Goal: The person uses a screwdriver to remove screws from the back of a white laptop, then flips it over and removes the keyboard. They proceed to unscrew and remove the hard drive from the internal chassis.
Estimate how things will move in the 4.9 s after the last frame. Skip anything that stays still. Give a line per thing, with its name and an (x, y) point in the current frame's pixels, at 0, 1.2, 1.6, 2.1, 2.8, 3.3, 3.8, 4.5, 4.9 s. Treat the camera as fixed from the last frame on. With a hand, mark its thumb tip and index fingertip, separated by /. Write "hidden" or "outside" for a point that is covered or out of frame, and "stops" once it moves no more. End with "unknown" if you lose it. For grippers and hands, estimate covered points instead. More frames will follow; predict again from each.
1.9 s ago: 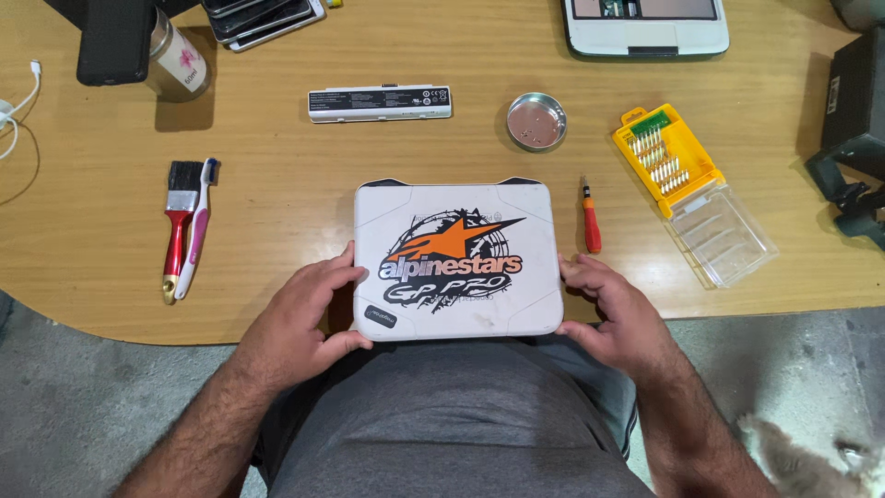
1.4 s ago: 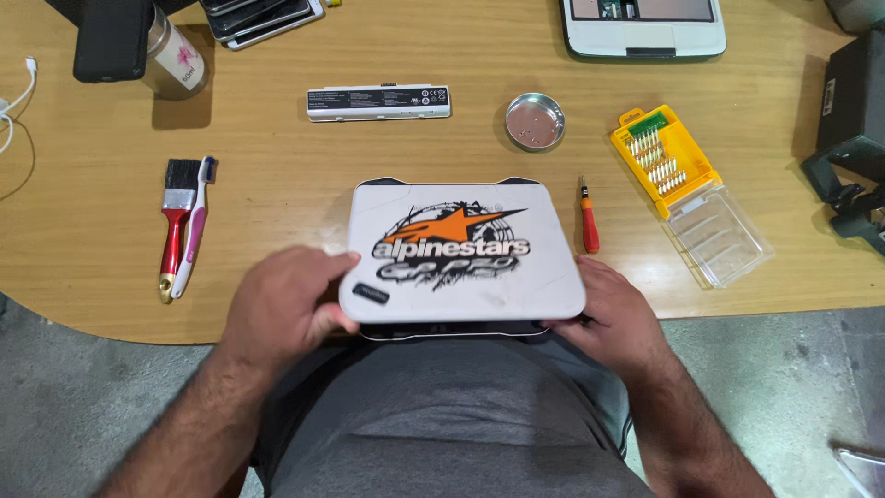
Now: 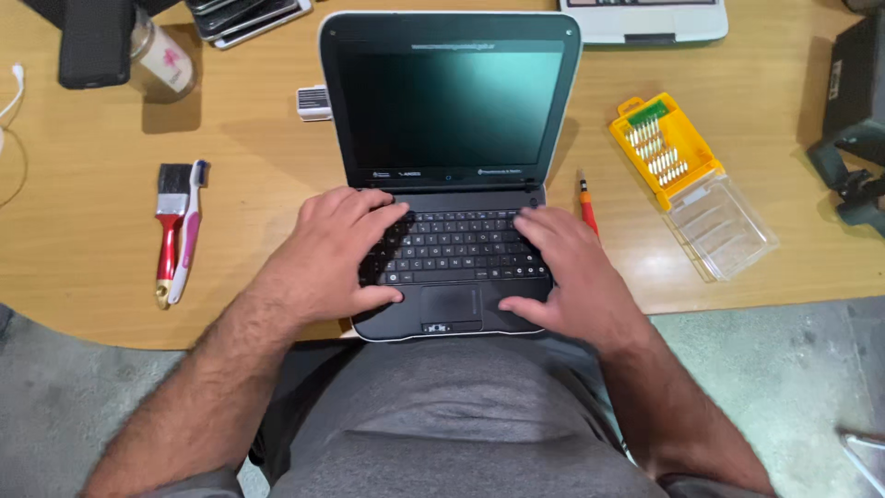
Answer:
black laptop keyboard: (452, 248) (449, 247) (447, 248) (446, 247) (446, 244) (440, 235) (439, 226) stops
left hand: (397, 298)/(400, 210) (394, 301)/(402, 203) (366, 302)/(382, 221) (371, 295)/(387, 229) (374, 297)/(391, 227) (361, 255)/(377, 216) (358, 244)/(366, 217) (341, 254)/(317, 277) (417, 293)/(415, 246)
right hand: (500, 305)/(512, 222) (494, 284)/(503, 210) (506, 283)/(514, 232) (545, 268)/(529, 249) (539, 276)/(530, 242) (531, 253)/(524, 241) (526, 237)/(524, 224) (513, 215)/(511, 218) (514, 216)/(512, 219)

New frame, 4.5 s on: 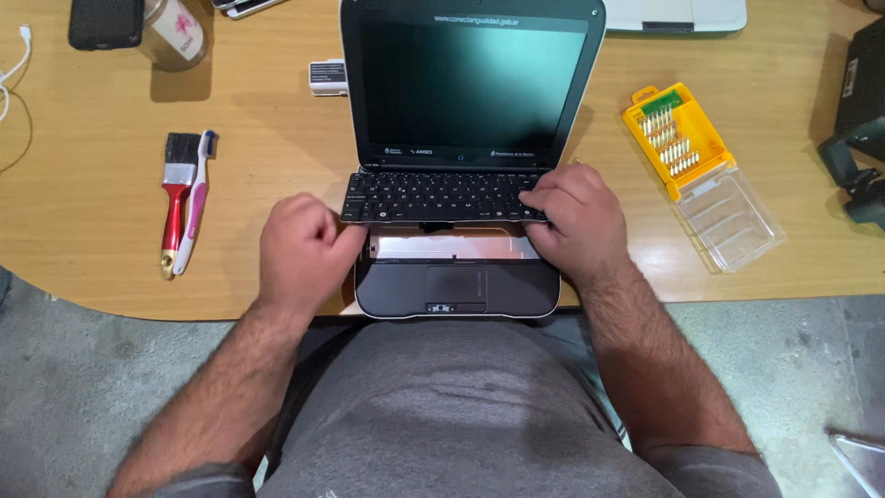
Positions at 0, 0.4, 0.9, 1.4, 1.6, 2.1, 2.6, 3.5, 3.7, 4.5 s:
black laptop keyboard: (448, 196) (449, 198) (447, 194) (447, 190) (446, 189) (446, 189) (453, 197) (403, 216) (302, 198) (73, 201)
left hand: (350, 230)/(325, 251) (426, 271)/(425, 224) (430, 219)/(426, 220) (441, 209)/(437, 206) (440, 209)/(436, 205) (447, 216)/(441, 207) (435, 246)/(422, 223) (295, 249)/(307, 229) (231, 285)/(225, 243) (111, 297)/(59, 254)
right hand: (524, 197)/(522, 201) (525, 199)/(524, 201) (522, 202)/(519, 205) (520, 203)/(519, 212) (520, 203)/(521, 211) (521, 204)/(521, 211) (540, 207)/(537, 215) (515, 257)/(553, 187) (516, 244)/(529, 205) (518, 243)/(523, 226)

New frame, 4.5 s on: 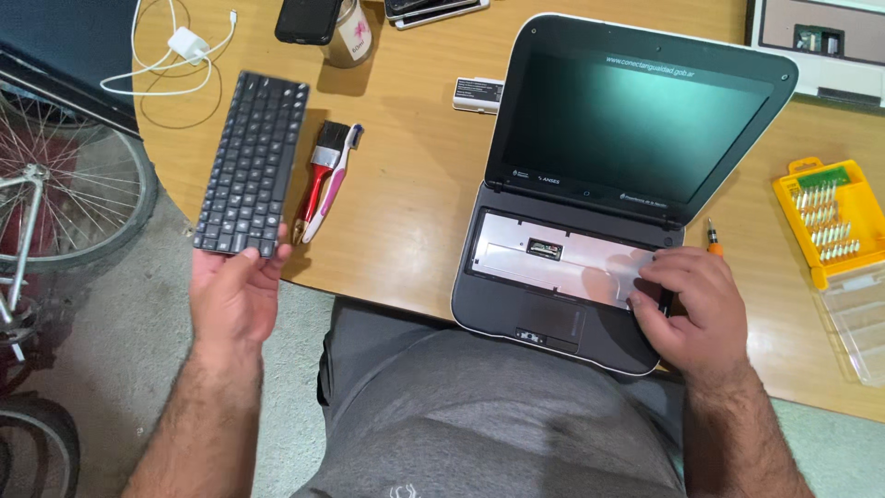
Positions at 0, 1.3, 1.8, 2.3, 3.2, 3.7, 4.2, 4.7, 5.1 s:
black laptop keyboard: (254, 165) (280, 173) stops
silver metal cover plate: (564, 261) (564, 261) (596, 254) (579, 256) (579, 258) (582, 262) (607, 259) (401, 219) (257, 163)
left hand: (262, 250)/(233, 205) (478, 257)/(489, 242) (530, 252)/(527, 252) (534, 276)/(533, 247) (532, 297)/(535, 245) (538, 297)/(538, 249) (547, 287)/(555, 245) (377, 281)/(351, 252) (270, 206)/(235, 196)
right hand: (632, 290)/(642, 274) (714, 288)/(722, 283) (612, 321)/(622, 304) (597, 299)/(604, 280) (604, 290)/(613, 270) (612, 285)/(630, 257) (641, 292)/(720, 239) (625, 299)/(649, 259) (634, 289)/(650, 264)

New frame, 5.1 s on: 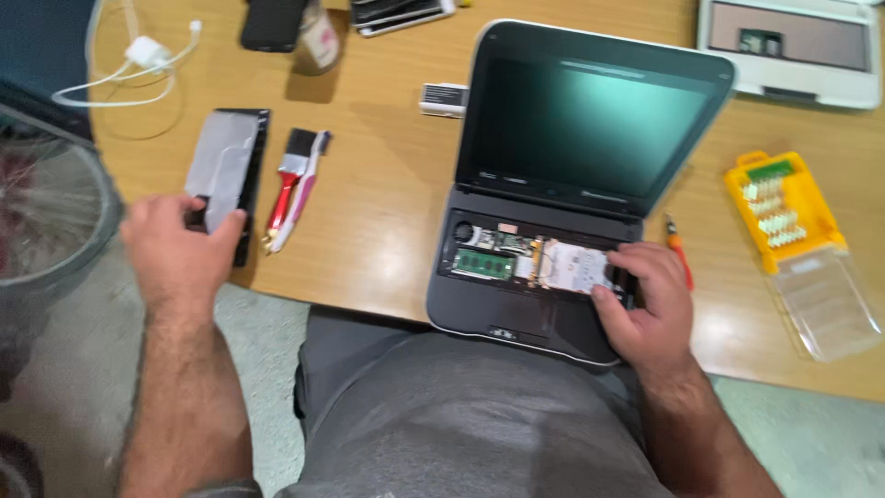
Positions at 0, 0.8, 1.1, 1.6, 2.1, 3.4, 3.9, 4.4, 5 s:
silver metal cover plate: (221, 173) (253, 183) (253, 183) (253, 183) hidden hidden hidden hidden hidden
red and orange screwdriver: (678, 252) (678, 252) (689, 247) (746, 240) (755, 216) (763, 212) (694, 217) (686, 208) (671, 208)
left hand: (236, 216)/(199, 207) (342, 206)/(328, 185) (467, 127)/(454, 73) (487, 108)/(476, 62) (524, 162)/(510, 169) (552, 265)/(547, 250) (550, 273)/(564, 257) stops
right hand: (597, 283)/(611, 258) (663, 272)/(674, 266) (680, 263)/(697, 251) (730, 260)/(754, 261) (732, 235)/(768, 218) (769, 244)/(804, 232) (651, 248)/(676, 229) (668, 264)/(667, 236) (678, 250)/(649, 244)

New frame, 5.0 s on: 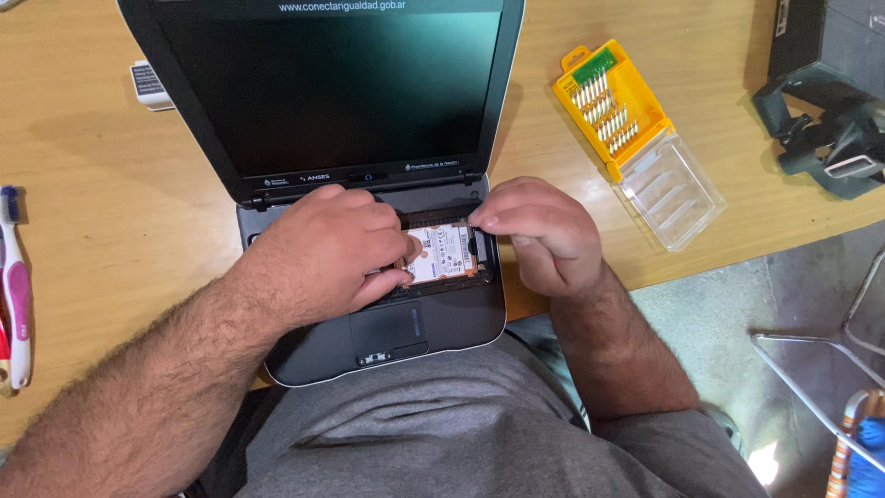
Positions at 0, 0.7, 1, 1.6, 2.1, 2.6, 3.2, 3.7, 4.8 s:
red and orange screwdriver: (478, 224) (479, 229) (508, 214) (502, 227) (508, 222) (499, 221) stops
left hand: (406, 278)/(404, 256) (403, 280)/(408, 253) (404, 279)/(408, 256) (474, 239)/(493, 209) (506, 234)/(500, 209) (493, 224)/(506, 182) (493, 219)/(517, 168) (498, 236)/(513, 173) (489, 226)/(506, 171)
right hand: (516, 228)/(486, 226) (532, 208)/(525, 219) (526, 214)/(534, 204) (530, 223)/(506, 226) (506, 262)/(498, 203) (518, 219)/(504, 213) (518, 221)/(498, 213) (502, 234)/(500, 197) (494, 239)/(500, 210)

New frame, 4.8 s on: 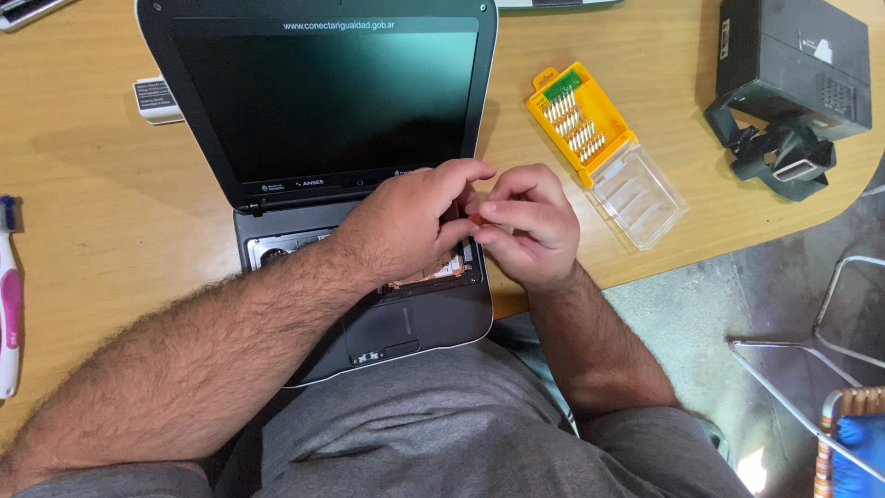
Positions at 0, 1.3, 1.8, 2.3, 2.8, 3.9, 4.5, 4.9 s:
red and orange screwdriver: (480, 219) (502, 203) (485, 207) (428, 155) (435, 163) (428, 160) (497, 263) (514, 266)
left hand: (472, 224)/(485, 172) (454, 194)/(473, 160) (474, 219)/(487, 201) (448, 172)/(456, 150) (458, 183)/(465, 162) (445, 175)/(457, 159) (492, 273)/(494, 261) (472, 205)/(477, 194)
right hand: (477, 232)/(482, 205) (515, 202)/(524, 176) (493, 218)/(508, 187) (483, 217)/(489, 184) (475, 204)/(478, 197) (484, 128)/(482, 121) (472, 280)/(485, 236) (511, 281)/(518, 245)

